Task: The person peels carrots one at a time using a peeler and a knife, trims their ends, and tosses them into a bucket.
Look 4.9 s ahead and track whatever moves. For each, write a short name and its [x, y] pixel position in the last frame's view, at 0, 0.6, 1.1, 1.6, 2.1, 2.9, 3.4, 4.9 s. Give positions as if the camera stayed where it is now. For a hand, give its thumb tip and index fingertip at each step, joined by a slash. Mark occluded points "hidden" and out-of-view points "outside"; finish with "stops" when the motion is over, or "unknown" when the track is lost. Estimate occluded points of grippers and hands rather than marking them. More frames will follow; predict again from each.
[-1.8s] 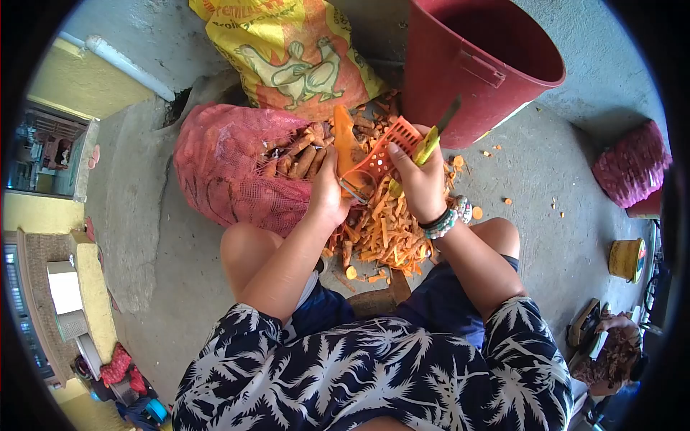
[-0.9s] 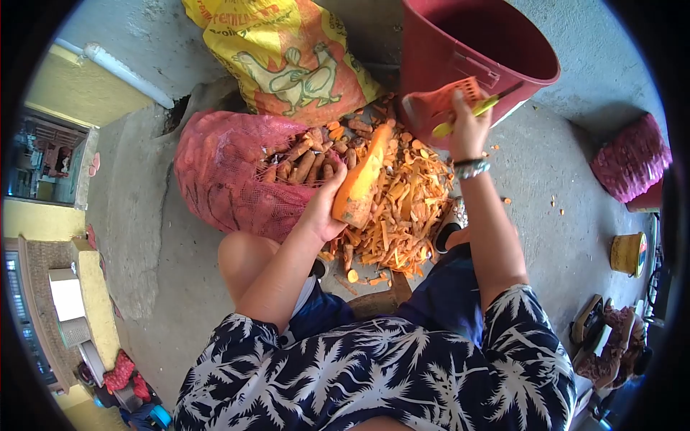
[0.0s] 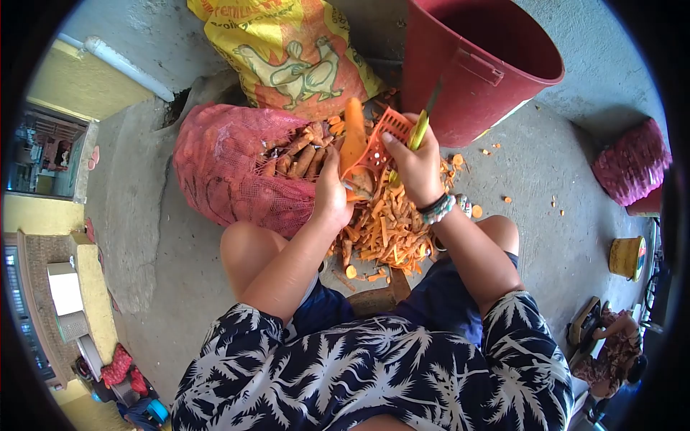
orange plastic peeler: [378, 149] [381, 148] [388, 152] [439, 91] [384, 156] [414, 110] [382, 138] [420, 86]
knife with yellow-green handle: [420, 126] [428, 125] [437, 137] [472, 99] [430, 140] [444, 117] [427, 121] [452, 87]
long tapered carrot: [355, 147] [354, 155] [349, 154] [372, 171] [351, 154] [370, 165] [346, 145] [366, 172]
left hand: [330, 145]/[352, 137] [325, 146]/[353, 142] [333, 145]/[355, 145] [349, 160]/[375, 164] [337, 150]/[359, 150] [358, 159]/[367, 152] [335, 139]/[357, 132] [343, 156]/[371, 166]
right hand: [387, 132]/[398, 118] [391, 132]/[401, 118] [401, 138]/[412, 124] [449, 83]/[464, 77] [393, 144]/[404, 129] [421, 103]/[435, 101] [395, 125]/[403, 114] [422, 83]/[439, 73]

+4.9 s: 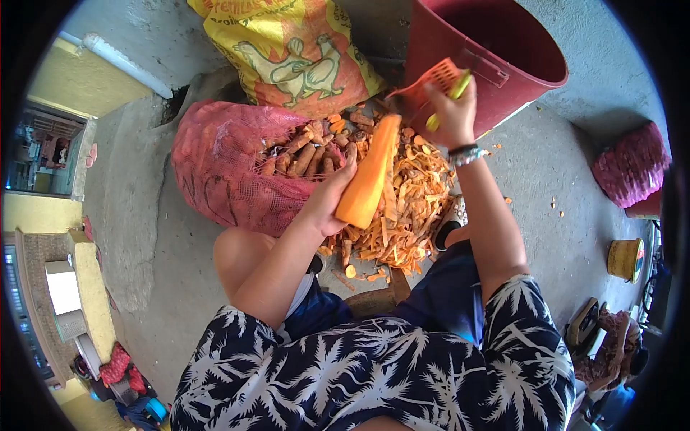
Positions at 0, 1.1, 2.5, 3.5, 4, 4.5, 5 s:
orange plastic peeler: [426, 86] [453, 94] [443, 100] [404, 120] [455, 116] [426, 115] [415, 119]
knife with yellow-green handle: [458, 88] [487, 97] [483, 90] [433, 108] [481, 96] [441, 98] [430, 106]
long tapered carrot: [370, 173] [367, 165] [370, 190] [357, 168] [359, 109] [477, 37] hidden
left hand: [347, 157]/[375, 168] [365, 197]/[349, 166] [348, 188]/[355, 168] [334, 187]/[337, 158] [380, 101]/[374, 99] [322, 136]/[321, 131] [313, 161]/[300, 150]
right hand: [427, 83]/[445, 74] [455, 87]/[472, 83] [448, 93]/[459, 79] [416, 114]/[434, 105] [463, 110]/[474, 100] [430, 115]/[438, 100] [419, 116]/[425, 99]

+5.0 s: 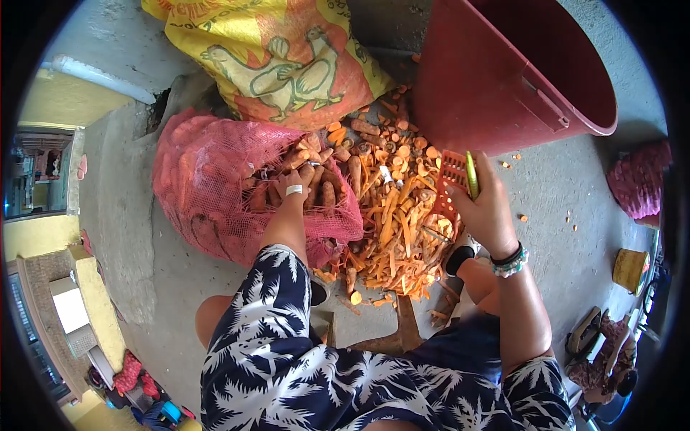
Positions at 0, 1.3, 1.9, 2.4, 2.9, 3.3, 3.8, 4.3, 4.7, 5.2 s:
orange plastic peeler: [448, 189] [422, 287] [379, 300] [370, 294] [371, 277] [417, 205] [408, 243] [411, 226] [423, 191] [396, 254]
knife with yellow-green handle: [471, 170] [400, 249] [399, 266] [385, 261] [372, 241] [456, 208] [461, 238] [467, 219] [477, 185] [451, 238]
thick stubby carrot: [303, 176] [369, 270] [300, 236] [320, 265] [334, 267] [307, 268] [337, 242] [335, 251] [368, 284] [346, 242]
left hand: [310, 188]/[294, 175] [367, 299]/[349, 275] [297, 245]/[294, 217] [324, 276]/[313, 240] [349, 282]/[326, 250] [262, 269]/[299, 234] [303, 221]/[337, 209] [310, 231]/[347, 224] [346, 259]/[380, 255] [311, 231]/[345, 223]
right hand: [455, 186]/[465, 158] [413, 265]/[400, 250] [382, 301]/[367, 275] [374, 294]/[365, 268] [369, 263]/[358, 251] [423, 206]/[433, 196] [413, 243]/[441, 217] [418, 232]/[445, 197] [435, 194]/[458, 157] [402, 249]/[431, 212]

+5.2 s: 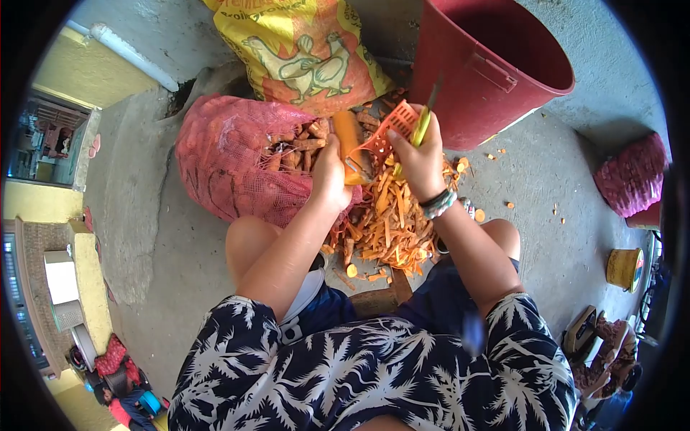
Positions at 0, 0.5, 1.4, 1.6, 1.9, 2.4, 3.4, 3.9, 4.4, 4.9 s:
orange plastic peeler: [386, 138] [385, 142] [432, 91] [403, 119] [400, 107] [386, 134] [381, 149] [410, 112] stops
knife with yellow-green handle: [422, 125] [427, 134] [462, 92] [446, 120] [436, 101] [420, 124] [425, 139] [451, 112] stops
thick stubby carrot: [351, 148] [345, 147] [367, 172] [345, 147] [367, 166] [363, 151] [349, 150] [357, 158] [354, 156] [359, 160]
left hand: [328, 134]/[352, 136] [325, 134]/[349, 133] [355, 145]/[380, 157] [325, 127]/[348, 129] [352, 142]/[376, 152] [336, 136]/[359, 136] [333, 132]/[355, 135] [335, 138]/[361, 140] [335, 133]/[365, 138] [346, 142]/[370, 145]
right hand: [390, 132]/[407, 109] [391, 137]/[411, 116] [435, 86]/[451, 75] [410, 120]/[428, 104] [404, 106]/[417, 86] [390, 130]/[404, 110] [392, 139]/[405, 123] [416, 109]/[430, 94] [421, 109]/[435, 95] [410, 115]/[425, 93]

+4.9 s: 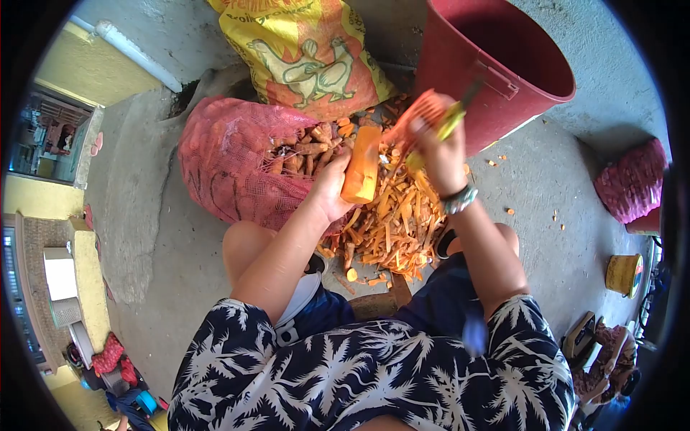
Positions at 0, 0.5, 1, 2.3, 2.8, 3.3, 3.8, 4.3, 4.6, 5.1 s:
orange plastic peeler: [413, 119] [386, 147] [408, 123] [464, 114] [443, 127] [456, 107] [455, 128] [444, 144] [439, 157] [431, 182]
knife with yellow-green handle: [450, 121] [429, 132] [447, 123] [490, 132] [479, 137] [445, 111] [458, 107] [435, 116] [424, 136] [431, 138]
thick stubby carrot: [362, 165] [363, 161] [362, 162] [374, 186] [359, 181] [330, 149] [383, 94] [505, 59] hidden hidden
slender carrot: hidden hidden hidden hidden hidden hidden hidden hidden [370, 157] [387, 131]
left hand: [350, 147]/[373, 151] [347, 145]/[369, 148] [343, 148]/[366, 152] [368, 182]/[375, 162] [354, 175]/[364, 159] [315, 137]/[346, 132] [368, 72]/[397, 84] [382, 69]/[380, 77] [367, 158]/[362, 152] [386, 134]/[392, 130]
right hand: [413, 122]/[428, 100] [391, 142]/[404, 117] [411, 124]/[423, 108] [474, 114]/[485, 111] [453, 122]/[467, 114] [460, 119]/[461, 96] [460, 127]/[465, 104] [447, 130]/[445, 113] [440, 143]/[439, 136] [451, 150]/[445, 137]

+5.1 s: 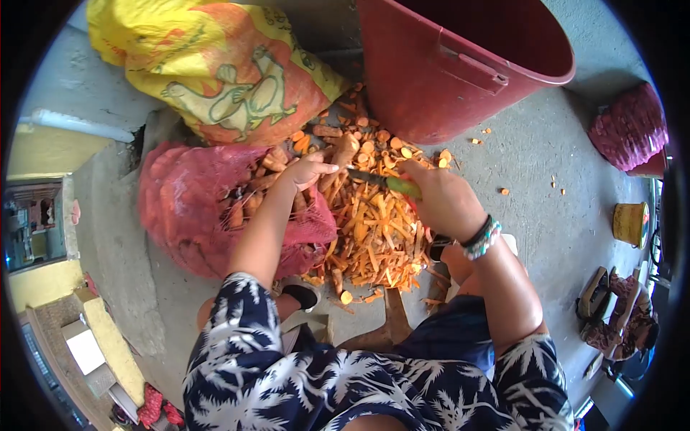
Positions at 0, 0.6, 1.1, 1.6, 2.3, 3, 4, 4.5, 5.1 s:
orange plastic peeler: [392, 263] [380, 309] [361, 289] [347, 275] [365, 219] [322, 249] [323, 251] [323, 252] [365, 166]
knife with yellow-green handle: [388, 182] [360, 270] [376, 222] [357, 222] [421, 200] [392, 222] [390, 230] [384, 225] [426, 154]
slender carrot: [337, 161] [316, 259] [296, 250] [290, 237] [290, 241] [276, 221] [281, 230] [285, 228] [325, 258]
left hand: [336, 168]/[344, 154] [329, 287]/[322, 272] [325, 270]/[307, 234] [273, 244]/[266, 228] [311, 252]/[289, 227] [254, 224]/[281, 205] [262, 226]/[286, 220] [265, 226]/[291, 217] [303, 254]/[330, 252]
right hand: [419, 194]/[408, 175] [377, 289]/[369, 273] [385, 240]/[377, 226] [351, 255]/[342, 247] [381, 205]/[385, 198] [333, 240]/[357, 210] [333, 246]/[355, 213] [330, 239]/[349, 204] [376, 160]/[395, 136]

